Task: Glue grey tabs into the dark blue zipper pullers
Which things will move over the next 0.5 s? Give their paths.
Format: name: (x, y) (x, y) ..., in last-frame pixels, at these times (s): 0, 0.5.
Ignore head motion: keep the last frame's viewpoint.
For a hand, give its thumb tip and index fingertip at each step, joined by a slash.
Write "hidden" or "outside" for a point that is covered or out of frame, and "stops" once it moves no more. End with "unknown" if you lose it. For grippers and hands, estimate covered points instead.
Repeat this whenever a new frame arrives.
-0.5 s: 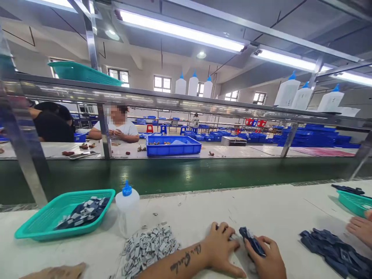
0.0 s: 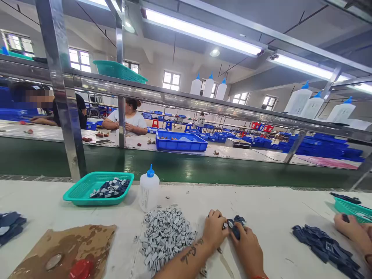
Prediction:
bunch of dark blue zipper pullers: (235, 226) (225, 225)
left hand: (231, 233)/(228, 226) (228, 258)/(231, 250)
right hand: (232, 229)/(234, 224) (224, 225)/(223, 218)

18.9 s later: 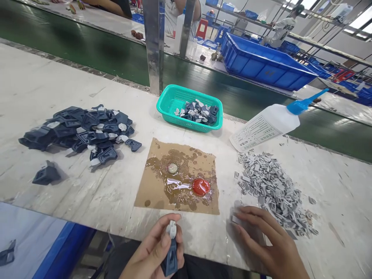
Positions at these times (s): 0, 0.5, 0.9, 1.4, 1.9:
dark blue zipper puller: (171, 250) (168, 251) (155, 255) (166, 250) (169, 239)
small grey tab: (235, 220) (223, 209) (203, 188) (206, 185) (182, 240)
left hand: (175, 231)/(177, 216) (169, 248)/(171, 215) (154, 253)/(156, 226) (166, 247)/(164, 232) (171, 238)/(171, 226)
right hand: (240, 226)/(239, 216) (230, 212)/(228, 210) (207, 189)/(206, 189) (212, 187)/(212, 187) (190, 236)/(186, 239)

